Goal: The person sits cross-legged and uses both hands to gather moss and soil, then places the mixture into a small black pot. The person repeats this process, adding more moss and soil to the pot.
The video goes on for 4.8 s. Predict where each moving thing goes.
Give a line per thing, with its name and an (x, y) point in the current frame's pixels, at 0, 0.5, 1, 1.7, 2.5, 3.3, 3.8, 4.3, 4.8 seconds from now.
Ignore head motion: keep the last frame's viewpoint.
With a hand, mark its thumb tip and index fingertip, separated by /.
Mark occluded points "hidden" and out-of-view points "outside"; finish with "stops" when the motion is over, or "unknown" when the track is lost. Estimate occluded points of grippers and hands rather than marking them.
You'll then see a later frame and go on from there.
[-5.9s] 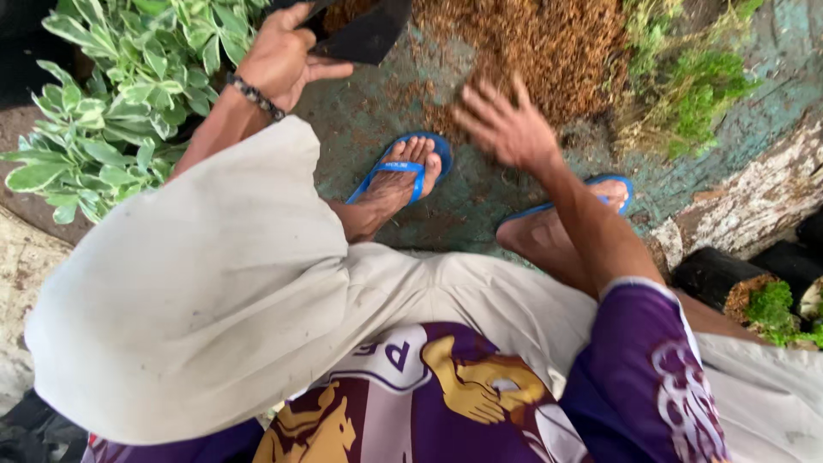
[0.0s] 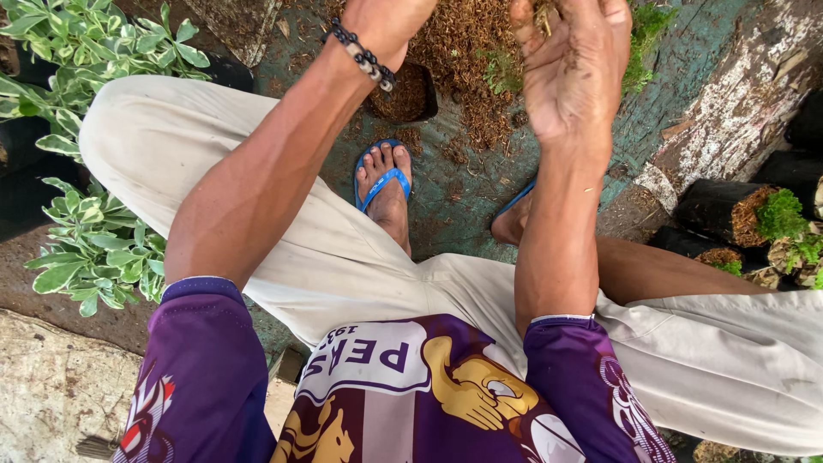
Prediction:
bunch of green moss with roots: (543, 13) (538, 11) outside outside outside outside outside outside outside

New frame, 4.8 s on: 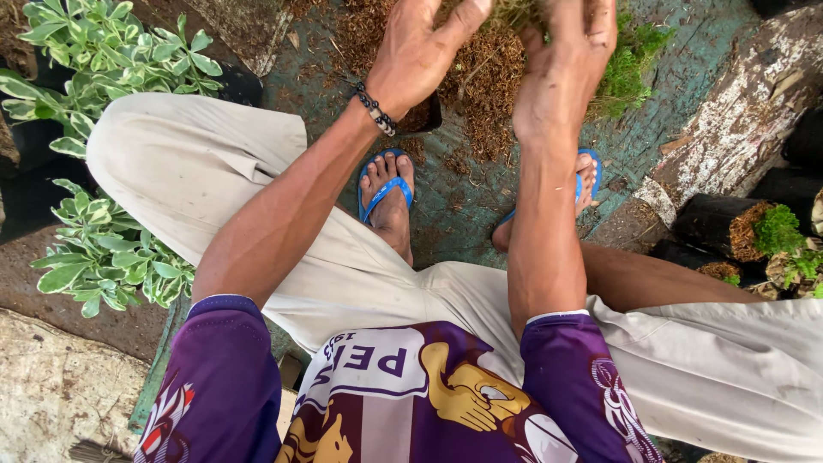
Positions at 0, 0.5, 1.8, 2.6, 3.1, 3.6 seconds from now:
bunch of green moss with roots: (508, 13) (504, 13) (502, 3) (497, 10) (486, 12) (487, 2)
left hand: (483, 7)/outside (474, 3)/outside outside/(443, 0) (473, 16)/(475, 23) (474, 19)/(460, 4) (444, 7)/outside
right hand: outside (560, 2)/outside outside/(540, 5) (523, 1)/outside (473, 27)/(470, 23) (443, 26)/outside

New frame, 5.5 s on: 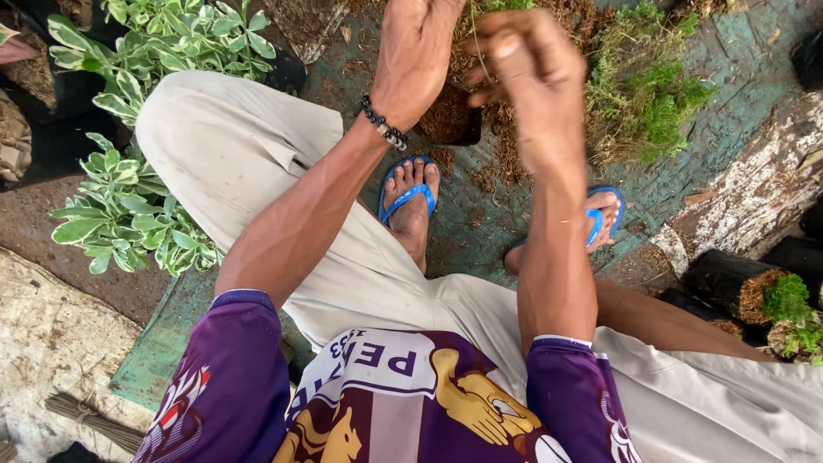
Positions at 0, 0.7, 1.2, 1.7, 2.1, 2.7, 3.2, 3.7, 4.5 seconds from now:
bunch of green moss with roots: (486, 10) hidden hidden hidden hidden hidden outside (544, 1) (522, 28)
left hand: outside/(449, 16) (432, 5)/(444, 21) unknown
right hand: (502, 41)/(490, 38) (440, 80)/(451, 97) (566, 42)/(577, 10) (576, 30)/(574, 33) (558, 26)/(560, 6) (545, 41)/(529, 41) (538, 23)/(531, 7) (528, 23)/(532, 14) (440, 95)/outside

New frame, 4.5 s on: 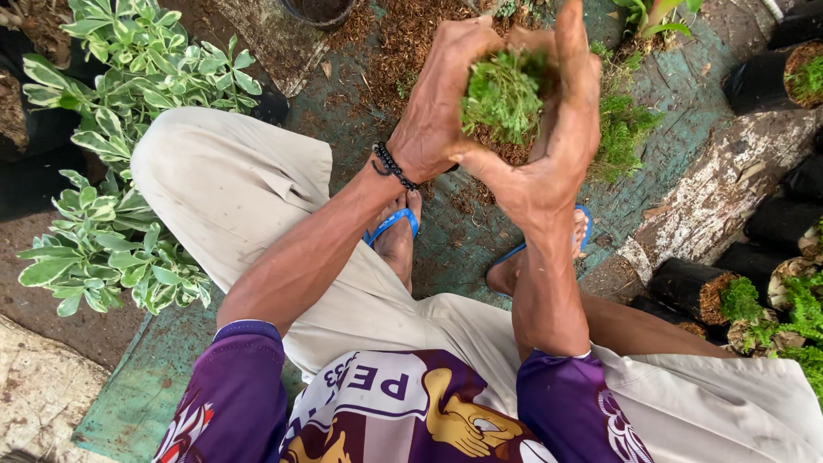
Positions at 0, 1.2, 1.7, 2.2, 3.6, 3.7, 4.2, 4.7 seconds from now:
bunch of green moss with roots: (504, 95) hidden (459, 60) (477, 80) (508, 66) (517, 65) (512, 67) (510, 70)

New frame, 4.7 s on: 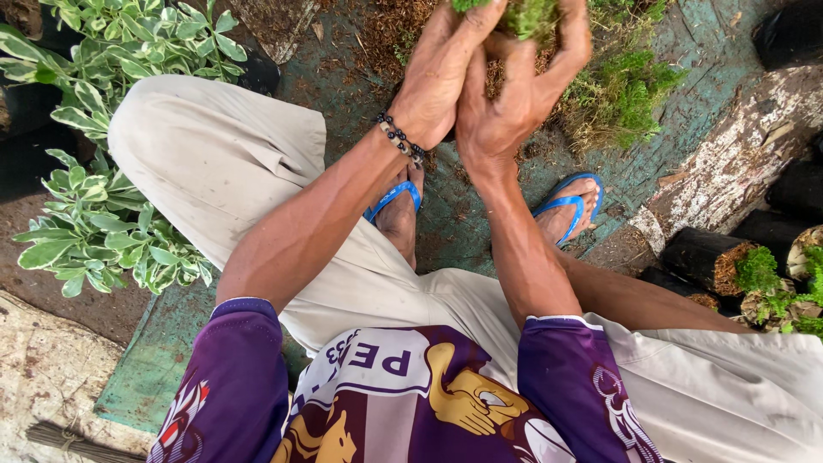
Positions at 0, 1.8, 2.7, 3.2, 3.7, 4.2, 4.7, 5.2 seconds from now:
bunch of green moss with roots: (517, 15) hidden (470, 13) (519, 69) (666, 159) (756, 109) (688, 127) (645, 123)
left hand: (489, 12)/outside outside (488, 39)/(477, 64) (540, 96)/(509, 129) (656, 201)/(672, 164) (671, 156)/(712, 53) (604, 19)/(637, 37) (617, 151)/(613, 181)
right hand: (475, 37)/(497, 36) (522, 35)/(530, 38) (709, 66)/(750, 72) outside outside (672, 139)/(793, 22) (663, 153)/(669, 108) (642, 162)/(592, 136)

